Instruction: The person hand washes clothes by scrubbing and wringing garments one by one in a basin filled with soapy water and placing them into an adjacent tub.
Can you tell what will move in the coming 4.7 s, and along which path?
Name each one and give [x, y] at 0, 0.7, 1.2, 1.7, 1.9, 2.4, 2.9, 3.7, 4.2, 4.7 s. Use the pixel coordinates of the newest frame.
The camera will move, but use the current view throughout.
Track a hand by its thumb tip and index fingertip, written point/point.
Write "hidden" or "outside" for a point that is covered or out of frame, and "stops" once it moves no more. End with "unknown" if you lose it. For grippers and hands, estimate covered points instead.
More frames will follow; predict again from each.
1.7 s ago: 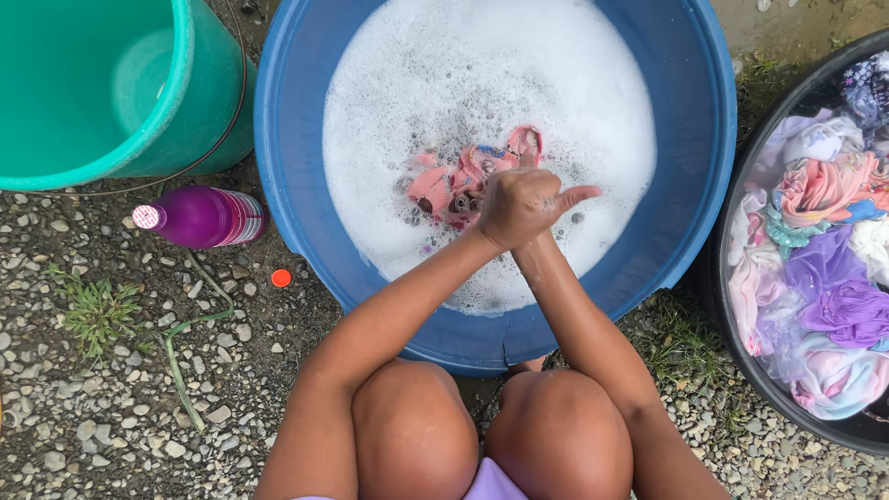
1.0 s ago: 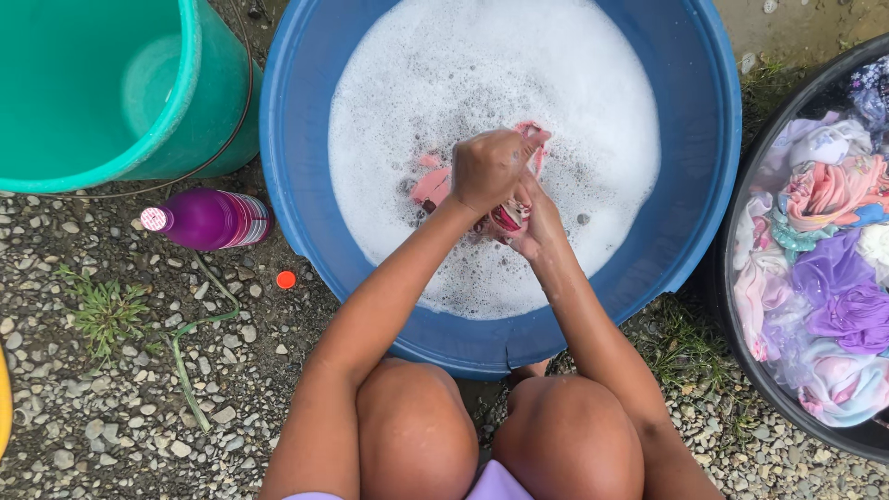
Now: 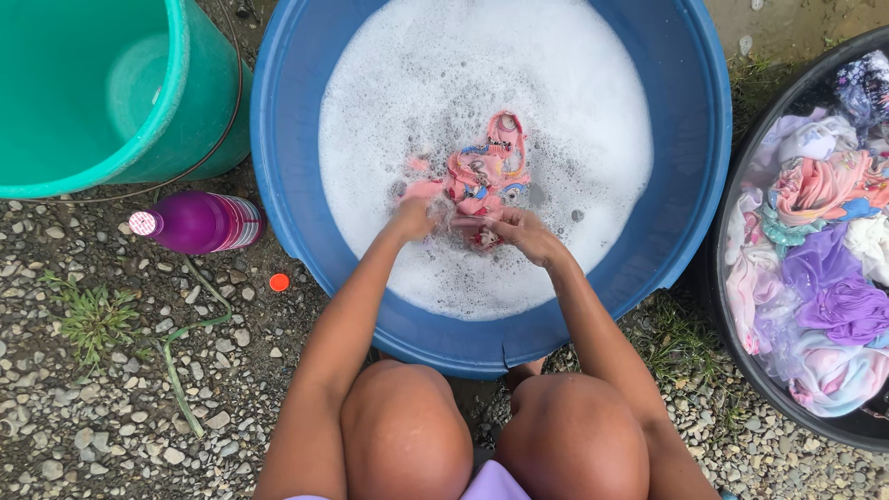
pink cartoon-print garment: [476, 181] [458, 168] [461, 176] [448, 169] [445, 165] [466, 177] [496, 186] [446, 169] [457, 160] [461, 168]
left hand: [437, 219]/[434, 206] [560, 153]/[522, 182] [586, 204]/[546, 228] [520, 131]/[498, 169] [532, 124]/[515, 155] [397, 88]/[402, 142] [516, 162]/[508, 182] [552, 155]/[521, 170] [559, 174]/[531, 194] [467, 219]/[476, 200]
right hand: [487, 224]/[485, 229] [508, 168]/[495, 168] [494, 187]/[497, 163] [498, 170]/[483, 171] [495, 175]/[479, 174] [494, 198]/[492, 190] [551, 165]/[537, 156] [512, 164]/[484, 169] [514, 167]/[484, 168] [500, 210]/[524, 180]

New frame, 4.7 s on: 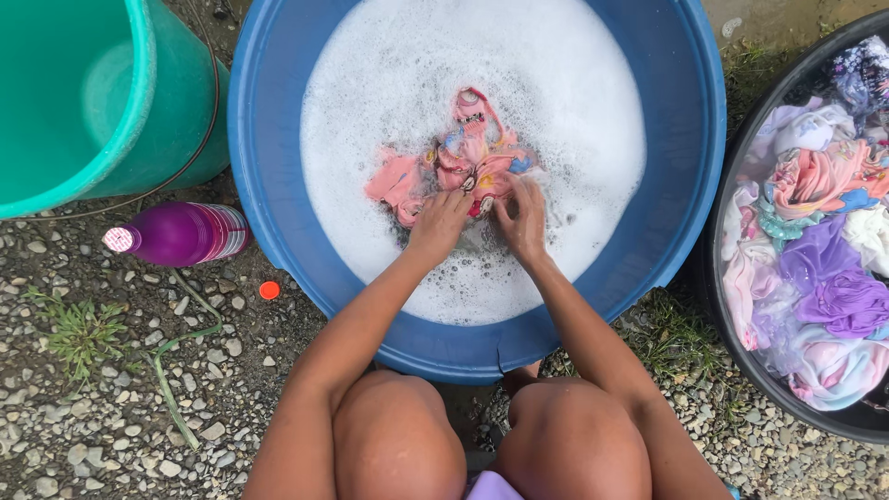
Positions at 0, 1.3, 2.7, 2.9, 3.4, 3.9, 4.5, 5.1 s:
pink cartoon-print garment: [456, 164] [446, 172] [482, 181] [465, 171] [442, 165] [457, 155] [441, 184] [493, 172]
left hand: [463, 217]/[471, 197] [551, 180]/[505, 203] [495, 193]/[482, 199] [557, 206]/[511, 213] [538, 166]/[493, 193] [534, 176]/[498, 204] [428, 236]/[420, 225] [485, 170]/[471, 168]
right hand: [496, 206]/[520, 175] [515, 174]/[498, 170] [522, 183]/[506, 198] [506, 186]/[493, 197] [513, 182]/[489, 190] [503, 187]/[503, 208] [492, 217]/[492, 221] [538, 144]/[525, 160]

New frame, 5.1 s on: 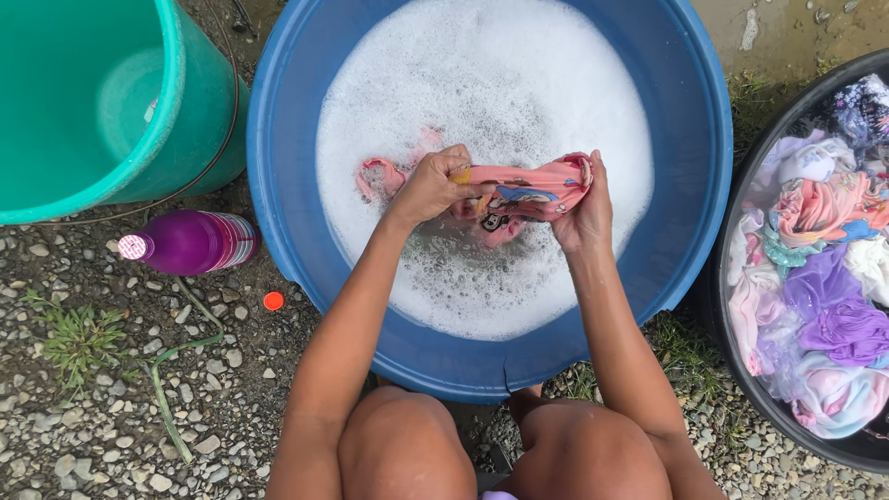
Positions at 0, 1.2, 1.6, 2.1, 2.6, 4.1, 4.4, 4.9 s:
pink cartoon-print garment: [503, 192] [456, 226] [493, 188] [487, 198] [483, 187] [483, 182] [492, 173] [487, 184]
left hand: [495, 189]/[481, 187] [510, 143]/[510, 156] [483, 126]/[485, 134] [496, 152]/[482, 154] [485, 178]/[475, 156] [475, 125]/[469, 131] [466, 141]/[458, 140] [477, 147]/[469, 148]
right hand: [546, 165]/[533, 180] [502, 191]/[512, 162] [524, 166]/[536, 158] [528, 170]/[530, 168] [514, 149]/[512, 155] [509, 164]/[525, 151] [519, 145]/[518, 132] [512, 161]/[520, 150]

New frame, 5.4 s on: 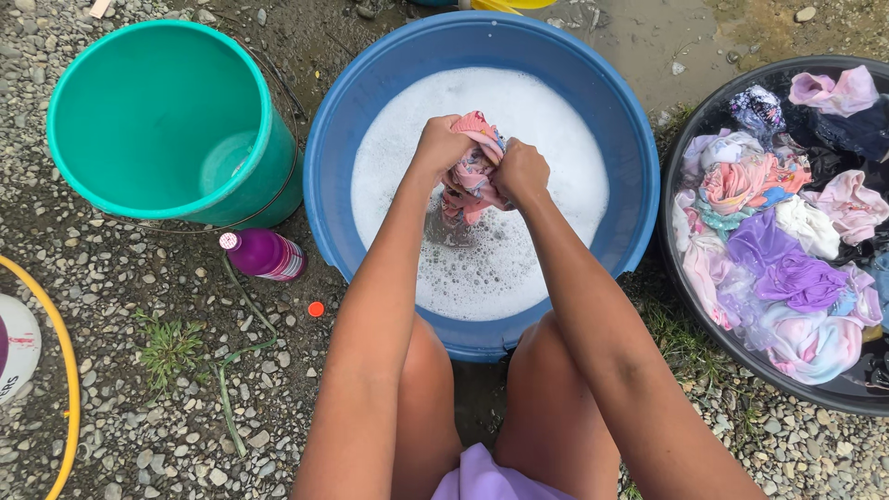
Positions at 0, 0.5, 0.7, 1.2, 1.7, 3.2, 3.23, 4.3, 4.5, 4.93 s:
pink cartoon-print garment: [472, 169] [478, 176] [489, 169] [485, 174] [504, 173] [511, 159] [511, 159] [477, 202] [469, 222] [475, 203]
left hand: [465, 139]/[468, 134] [475, 150]/[471, 153] [478, 162]/[470, 155] [496, 141]/[485, 141] [470, 128]/[483, 137] [479, 125]/[490, 130] [493, 136]/[498, 141] [518, 153]/[503, 181] [497, 152]/[491, 184] [514, 169]/[497, 199]
right hand: [499, 173]/[512, 161] [498, 159]/[510, 158] [510, 140]/[512, 138] [513, 153]/[497, 140] [530, 120]/[501, 123] [528, 119]/[506, 119] [528, 119]/[507, 117] [498, 155]/[477, 167] [487, 166]/[468, 180] [498, 175]/[479, 187]

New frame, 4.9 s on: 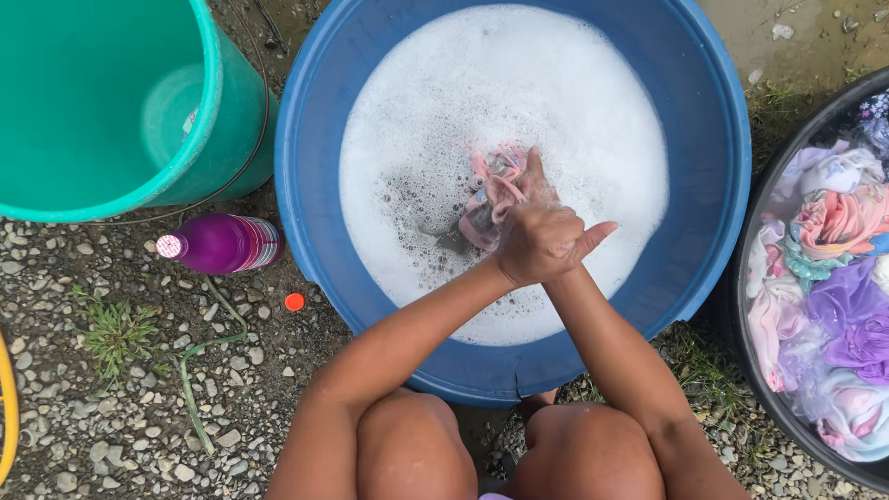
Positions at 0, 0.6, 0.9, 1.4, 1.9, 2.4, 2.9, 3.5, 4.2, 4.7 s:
pink cartoon-print garment: [497, 197] [501, 204] [518, 201] [507, 208] [470, 201] [489, 209] [494, 211] [495, 223] [492, 194] [502, 207]
left hand: [558, 165]/[528, 201] [457, 194]/[441, 197] [483, 182]/[468, 184] [517, 141]/[499, 177] [412, 141]/[399, 135] [476, 231]/[472, 222] [467, 152]/[457, 171] [482, 173]/[485, 183] [456, 179]/[472, 166] [510, 190]/[508, 146]
right hand: [533, 158]/[505, 171] [486, 241]/[499, 247] [552, 162]/[517, 170] [526, 185]/[496, 188] [508, 201]/[518, 193] [563, 202]/[557, 201] [538, 179]/[519, 180] [518, 208]/[532, 181] [565, 193]/[572, 183] [545, 182]/[529, 186]

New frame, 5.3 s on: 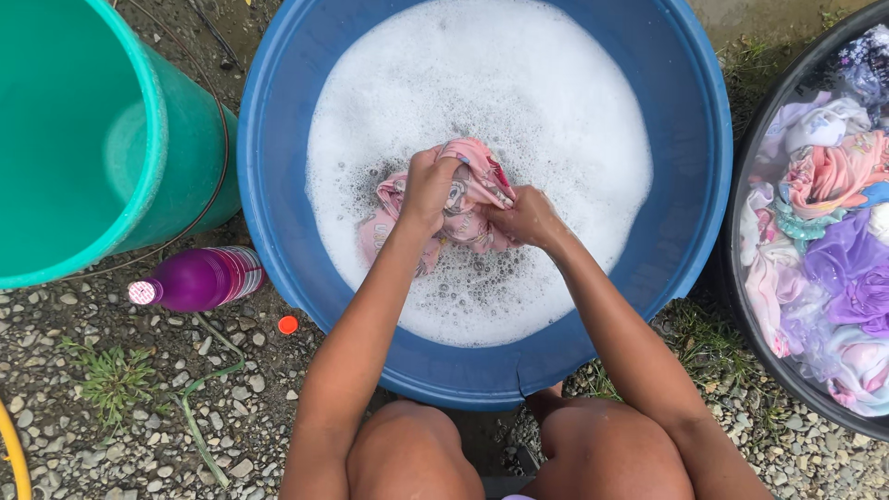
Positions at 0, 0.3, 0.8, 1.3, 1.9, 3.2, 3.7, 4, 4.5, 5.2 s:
pink cartoon-print garment: [458, 201] [470, 217] [468, 221] [467, 222] [458, 230] [476, 220] [483, 213] [489, 192] [489, 223] [467, 205]
left hand: [463, 158]/[478, 160] [488, 215]/[482, 200] [483, 214]/[479, 214] [479, 229]/[464, 221] [473, 229]/[458, 228] [476, 202]/[477, 218] [481, 197]/[489, 206] [377, 157]/[384, 162] [457, 260]/[452, 247] [543, 181]/[515, 210]
right hand: [487, 206]/[491, 211] [520, 179]/[506, 181] [503, 211]/[499, 208] [503, 209]/[499, 208] [489, 227]/[490, 234] [524, 197]/[494, 193] [521, 203]/[509, 208] [596, 183]/[624, 179] [504, 252]/[506, 237] [504, 185]/[490, 190]

